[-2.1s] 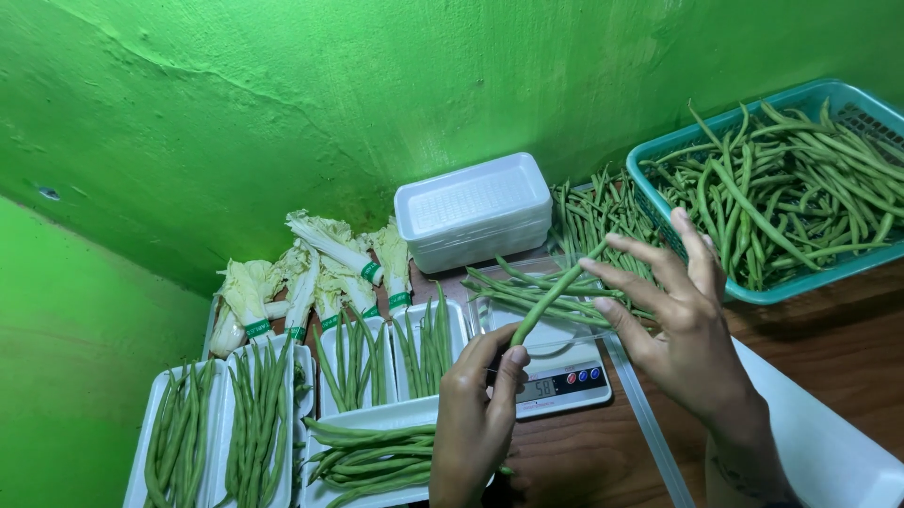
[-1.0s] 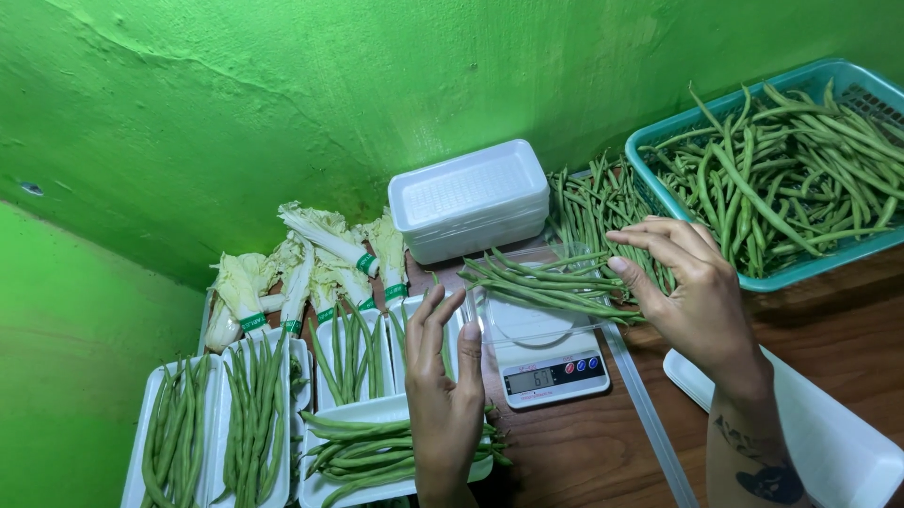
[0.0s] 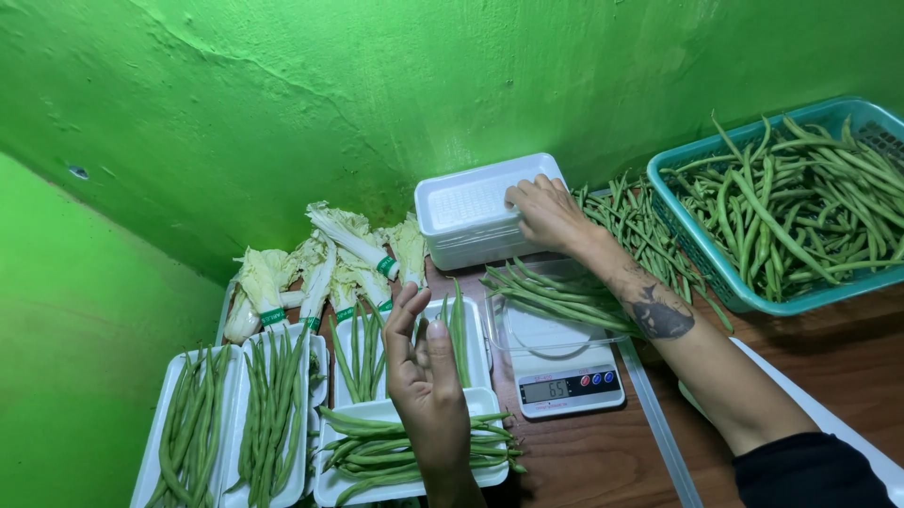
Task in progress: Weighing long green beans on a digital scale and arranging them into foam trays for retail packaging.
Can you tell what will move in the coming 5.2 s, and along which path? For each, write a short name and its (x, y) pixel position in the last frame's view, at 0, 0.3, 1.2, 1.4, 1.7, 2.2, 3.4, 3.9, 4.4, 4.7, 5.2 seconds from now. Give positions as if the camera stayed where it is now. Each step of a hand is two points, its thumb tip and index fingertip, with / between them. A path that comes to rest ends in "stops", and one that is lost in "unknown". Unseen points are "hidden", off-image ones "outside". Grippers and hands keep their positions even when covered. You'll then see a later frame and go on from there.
white foam tray: (489, 195) (491, 194) (391, 312) (390, 315) (389, 326) (408, 327) (555, 340) (561, 342) stops
bunch of green beans: (559, 299) (559, 299) (559, 299) (549, 298) (547, 293) (578, 269) (554, 327) (557, 324) (561, 322) (562, 319) (568, 318)
left hand: (437, 325)/(430, 292) (429, 325)/(416, 293) (371, 346)/(353, 316) (378, 348)/(345, 322) (378, 346)/(348, 318) (397, 341)/(378, 313) (504, 308)/(525, 294) (518, 312)/(517, 285) (526, 313)/(527, 288) (523, 312)/(528, 285) (544, 314)/(554, 300)
right hand: (527, 218)/(512, 207) (532, 215)/(512, 210) (540, 278)/(536, 256) (555, 321)/(545, 276) (559, 319)/(550, 289) (581, 293)/(569, 279) (591, 349)/(595, 281) (555, 357)/(577, 270) (557, 354)/(566, 279) stops

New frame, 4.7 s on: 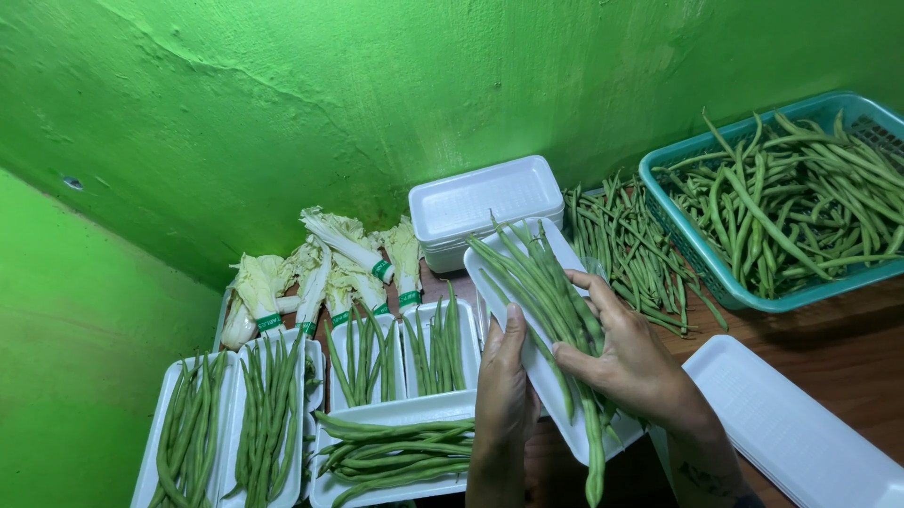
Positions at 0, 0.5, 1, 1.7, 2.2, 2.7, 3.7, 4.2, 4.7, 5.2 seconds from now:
white foam tray: (557, 339) (556, 336) (559, 335) (565, 339) (562, 340) (571, 348) (575, 352) (573, 346) stops
bunch of green beans: (557, 316) (561, 315) (569, 305) (570, 314) (629, 284) (579, 320) (582, 336) (579, 334) (556, 334) (558, 335)
left hand: (517, 309)/(522, 283) (538, 311)/(549, 297) (533, 309)/(545, 301) (533, 310)/(550, 298) (535, 314)/(540, 312) (543, 315)/(551, 304) (548, 318)/(556, 307) (538, 310)/(541, 295) (507, 301)/(531, 281) (513, 303)/(521, 281)
right hand: (555, 347)/(560, 276) (555, 347)/(558, 269) (559, 328)/(566, 271) (555, 329)/(560, 307) (603, 297)/(600, 280) (569, 313)/(595, 277) (587, 307)/(631, 321) (598, 269)/(637, 284) (542, 299)/(539, 249) (596, 320)/(584, 286)

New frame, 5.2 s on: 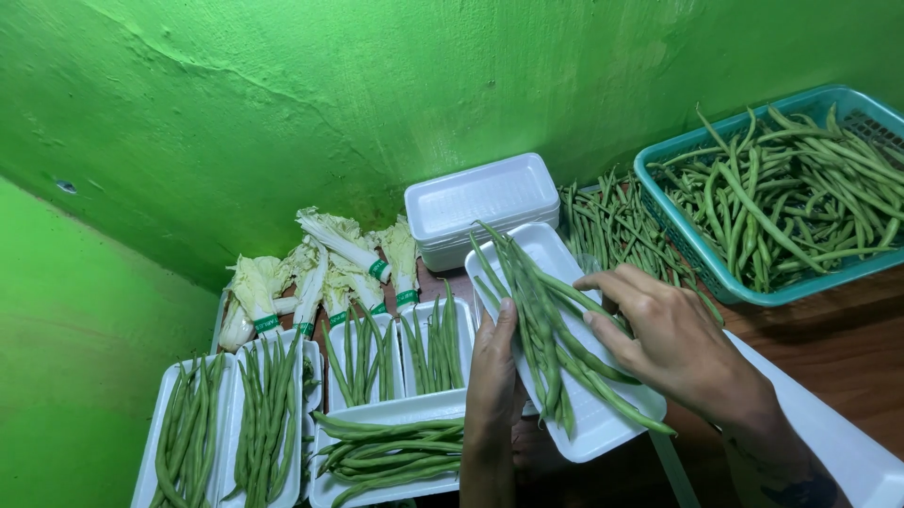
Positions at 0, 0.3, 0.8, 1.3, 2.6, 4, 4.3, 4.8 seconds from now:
white foam tray: (564, 340) (566, 342) (554, 343) (555, 343) (533, 335) (401, 342) (402, 347) (400, 354)
bunch of green beans: (554, 332) (554, 332) (551, 336) (551, 336) (527, 327) (391, 344) (390, 351) (388, 359)
left hand: (508, 301)/(516, 279) (517, 302)/(520, 278) (531, 304)/(510, 276) (541, 309)/(503, 278) (479, 306)/(453, 299) (256, 420)/(209, 403) (247, 431)/(201, 415) (259, 419)/(222, 396)
right hand: (590, 317)/(579, 283) (569, 314)/(566, 284) (589, 337)/(576, 295) (584, 340)/(571, 293) (587, 348)/(574, 323) (450, 303)/(432, 307) (443, 303)/(426, 308) (436, 300)/(423, 298)

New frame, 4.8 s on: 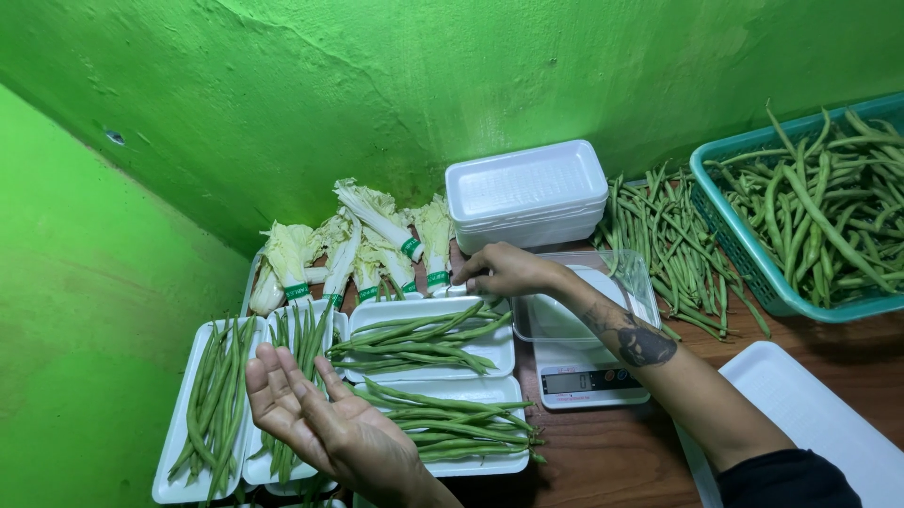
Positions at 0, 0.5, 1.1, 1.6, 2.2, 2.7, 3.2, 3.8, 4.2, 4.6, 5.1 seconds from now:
bunch of green beans: (421, 343) (431, 346) (458, 344) stops
large handful of green beans: hidden hidden outside outside outside outside (819, 223) (847, 219) stops
long green bean: hidden hidden hidden hidden hidden hidden hidden (856, 213) (703, 311) (673, 300) (658, 262)
left hand: (295, 392)/(259, 366) (326, 373)/(296, 346) (361, 359)/(331, 328) (375, 350)/(347, 320) (387, 345)/(358, 316) (392, 344)/(365, 313) (391, 354)/(365, 319) (410, 350)/(385, 313) (555, 329)/(551, 286) (650, 332)/(661, 328) (629, 338)/(625, 346)
right hand: (468, 287)/(453, 284) (486, 296)/(478, 299) (604, 266)/(590, 251) (819, 200)/(836, 169) (869, 231)/outside outside (767, 237)/(837, 217) outside (752, 265)/(758, 257) (693, 273)/(699, 273) (629, 304)/(619, 252)

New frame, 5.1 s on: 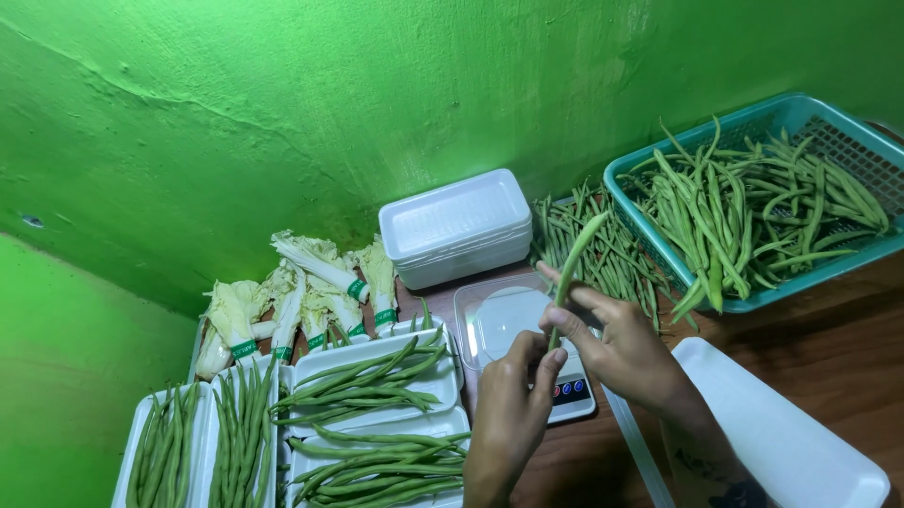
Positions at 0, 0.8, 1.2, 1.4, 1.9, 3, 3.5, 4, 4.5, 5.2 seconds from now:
long green bean: (566, 274) (546, 305) stops
long green bean: hidden hidden (721, 224) (624, 273) (564, 339) (472, 340) (562, 301) (548, 312) stops
long green bean: hidden hidden hidden hidden hidden hidden hidden hidden (730, 257) (574, 372)
left hand: (557, 349)/(558, 357) (468, 342)/(466, 326) (478, 336)/(481, 317) (509, 336)/(510, 308) (569, 358)/(580, 346) (512, 346)/(516, 333) (392, 342)/(384, 322) (404, 343)/(400, 322) (415, 342)/(413, 320) (577, 362)/(583, 345)
right hand: (552, 316)/(541, 267) (725, 282)/(728, 254) (759, 237)/(775, 211) (695, 251)/(715, 225) (576, 331)/(577, 320) (576, 372)/(560, 341) (631, 301)/(627, 293) (706, 261)/(710, 238) (730, 258)/(731, 259) (580, 347)/(592, 342)

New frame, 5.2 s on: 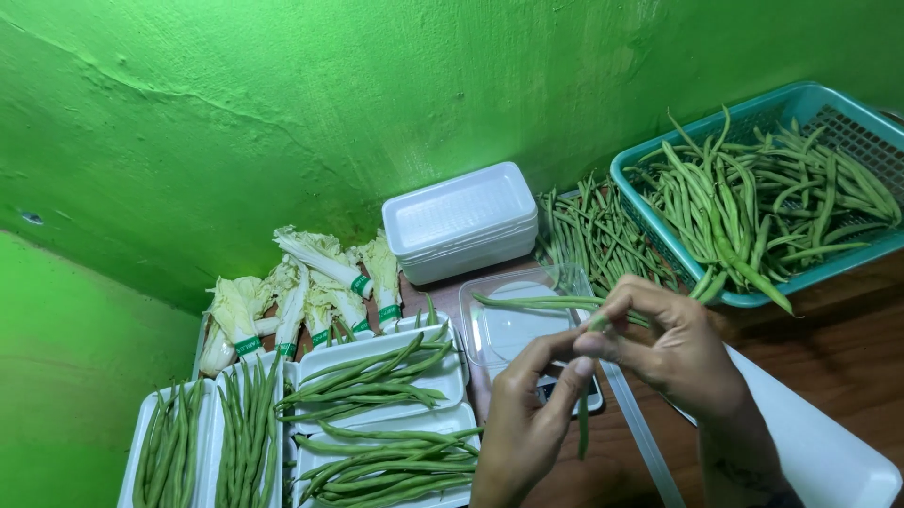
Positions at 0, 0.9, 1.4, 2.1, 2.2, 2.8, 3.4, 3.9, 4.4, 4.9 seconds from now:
long green bean: (586, 370) (457, 275) (562, 296) (547, 324) stops
thick light green bean: (744, 270) (744, 270) (744, 270) (742, 250) (763, 215) (537, 366) (570, 355) (628, 327) (544, 307) (545, 312)
left hand: (584, 357)/(589, 340) (535, 348)/(557, 344) (386, 347)/(386, 321) (439, 338)/(431, 304) (447, 338)/(439, 305) (511, 338)/(524, 322) (567, 362)/(590, 357) (562, 371)/(571, 376) (488, 338)/(461, 297) (483, 337)/(465, 301)
right hand: (586, 342)/(598, 337) (545, 367)/(522, 313) (636, 312)/(620, 300) (764, 270)/(758, 250) (779, 246)/(777, 228) (583, 381)/(561, 333) (590, 323)/(587, 323) (672, 273)/(681, 219) (592, 314)/(583, 299) (719, 281)/(716, 249)

